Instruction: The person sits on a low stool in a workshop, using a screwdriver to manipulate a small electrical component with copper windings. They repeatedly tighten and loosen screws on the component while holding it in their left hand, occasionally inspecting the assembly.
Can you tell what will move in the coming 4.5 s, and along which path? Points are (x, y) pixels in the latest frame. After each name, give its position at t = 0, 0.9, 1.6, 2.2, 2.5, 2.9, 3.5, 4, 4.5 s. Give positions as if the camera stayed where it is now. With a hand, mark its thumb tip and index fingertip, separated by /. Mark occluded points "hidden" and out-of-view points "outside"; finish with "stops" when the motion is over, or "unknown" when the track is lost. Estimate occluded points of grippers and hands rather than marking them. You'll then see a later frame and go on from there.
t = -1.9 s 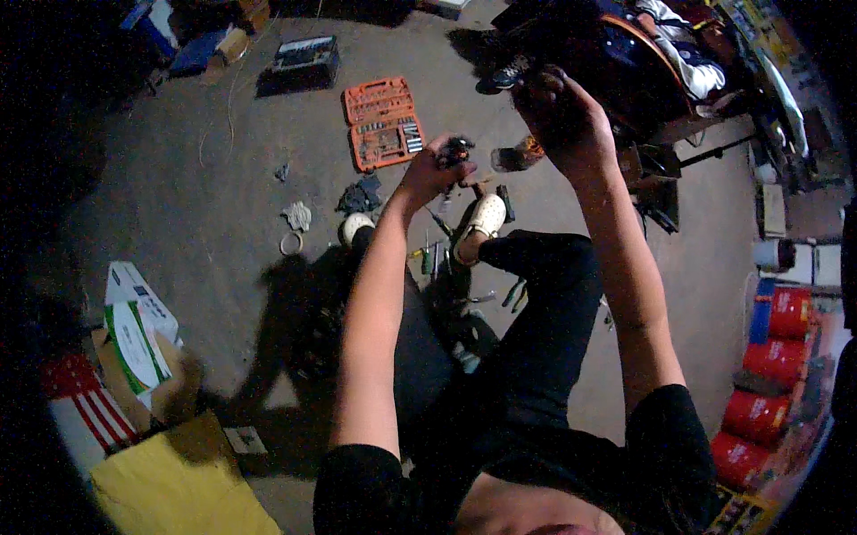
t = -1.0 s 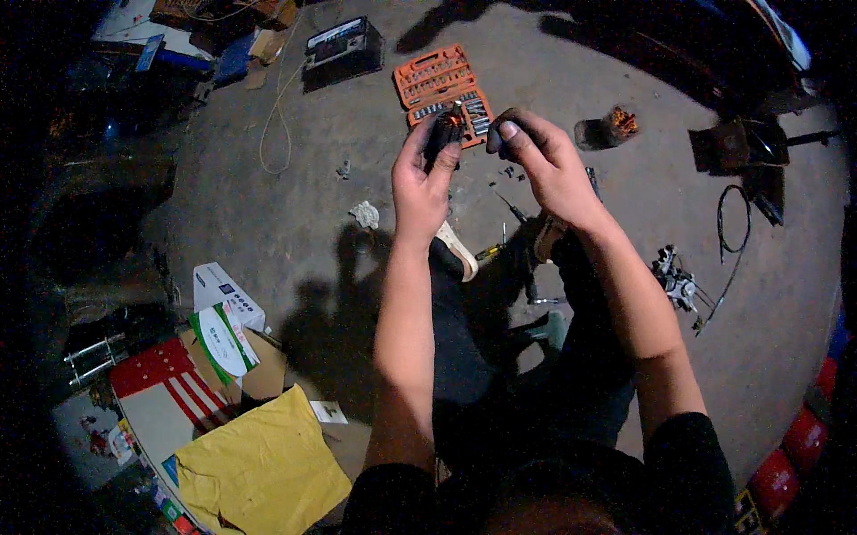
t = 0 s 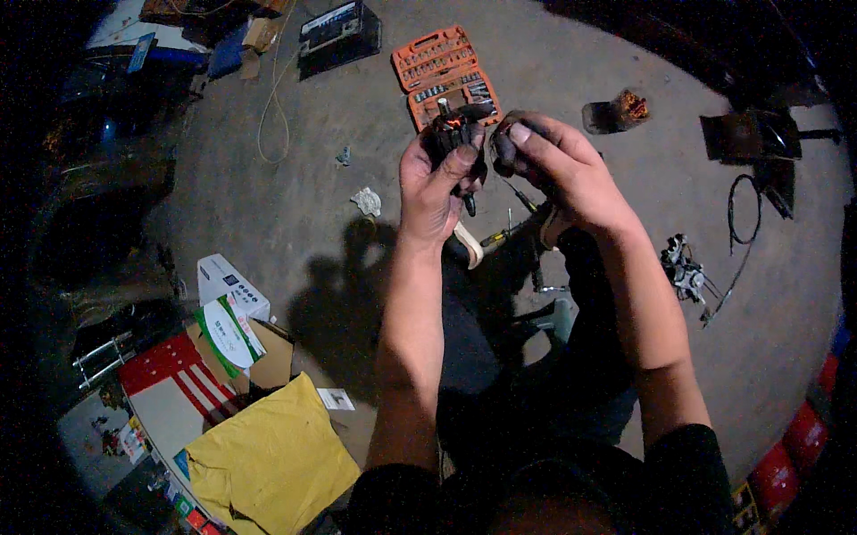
small motor armature with copper windings: (454, 136) (460, 135) (459, 125) (450, 128) (457, 134) (455, 142) (391, 168) (385, 144) (396, 156)
black-handled screwdriver: (522, 198) (522, 198) (522, 198) (522, 198) (522, 198) (522, 198) (518, 197) (501, 147) (440, 168)
strand of copper wire: (493, 144) (496, 172) (493, 143) (495, 143) (509, 152) (495, 144) (424, 167) (417, 145) (434, 157)
left hand: (463, 147)/(465, 120) (469, 140)/(468, 123) (480, 119)/(475, 115) (482, 134)/(470, 116) (492, 139)/(479, 134) (458, 121)/(463, 121) (407, 163)/(406, 158) (402, 141)/(403, 134) (428, 152)/(409, 141)
right hand: (519, 129)/(490, 130) (501, 133)/(488, 137) (502, 104)/(495, 112) (502, 121)/(496, 110) (507, 119)/(502, 112) (495, 113)/(496, 106) (520, 206)/(535, 197) (508, 162)/(524, 148) (493, 171)/(496, 162)

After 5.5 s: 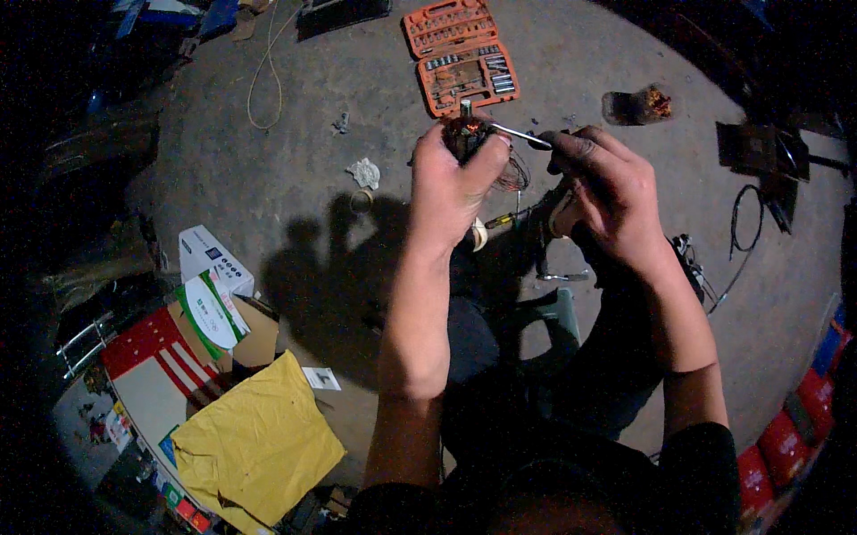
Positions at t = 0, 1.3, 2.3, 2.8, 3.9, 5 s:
small motor armature with copper windings: (466, 138) (475, 133) (470, 127) (469, 122) (507, 146) (462, 102)
black-handled screwdriver: (548, 143) (533, 165) (533, 157) (521, 148) (550, 145) (545, 99)
strand of copper wire: (516, 171) (510, 156) (508, 157) (509, 165) hidden (500, 144)
left hand: (505, 139)/(495, 131) (514, 149)/(491, 106) (521, 143)/(494, 108) (507, 122)/(496, 115) (536, 156)/(516, 115) (505, 103)/(488, 98)
right hand: (569, 173)/(552, 139) (542, 169)/(548, 191) (547, 169)/(548, 189) (532, 152)/(543, 162) (532, 166)/(547, 128) (544, 126)/(546, 117)

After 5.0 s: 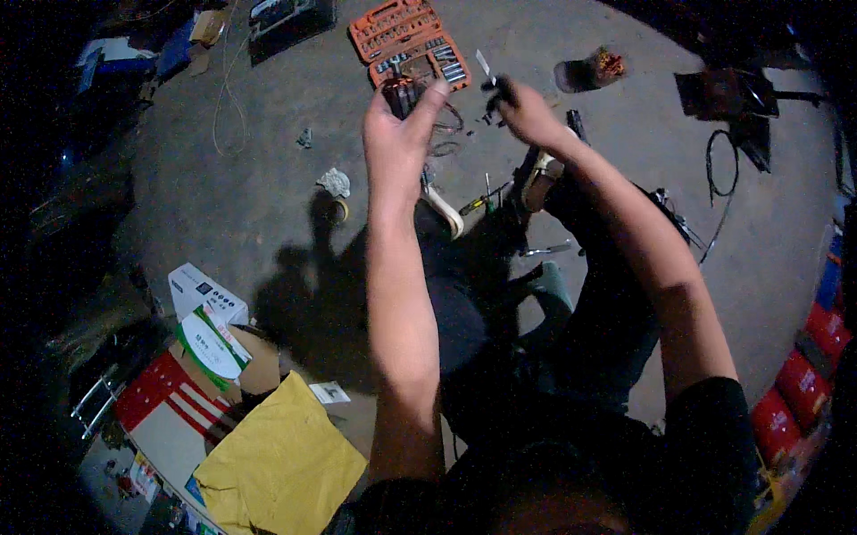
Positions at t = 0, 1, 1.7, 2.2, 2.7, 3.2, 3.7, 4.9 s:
small motor armature with copper windings: (403, 95) (438, 98) (406, 72) (454, 109) (478, 142) (467, 115) (479, 158) (479, 158)
strand of copper wire: (446, 127) (467, 122) (515, 68) (511, 56) (492, 68) hidden hidden (515, 37)
left hand: (442, 88)/(428, 87) (414, 66)/(437, 75) (431, 75)/(413, 52) (459, 98)/(463, 95) (464, 131)/(454, 116) (454, 97)/(459, 95) (438, 93)/(453, 77) outside
right hand: (495, 106)/(496, 97) (461, 103)/(468, 106) (500, 49)/(491, 62) (502, 13)/(476, 31) (474, 21)/(461, 46) outside/(532, 17) outside/(524, 6) outside/(495, 11)

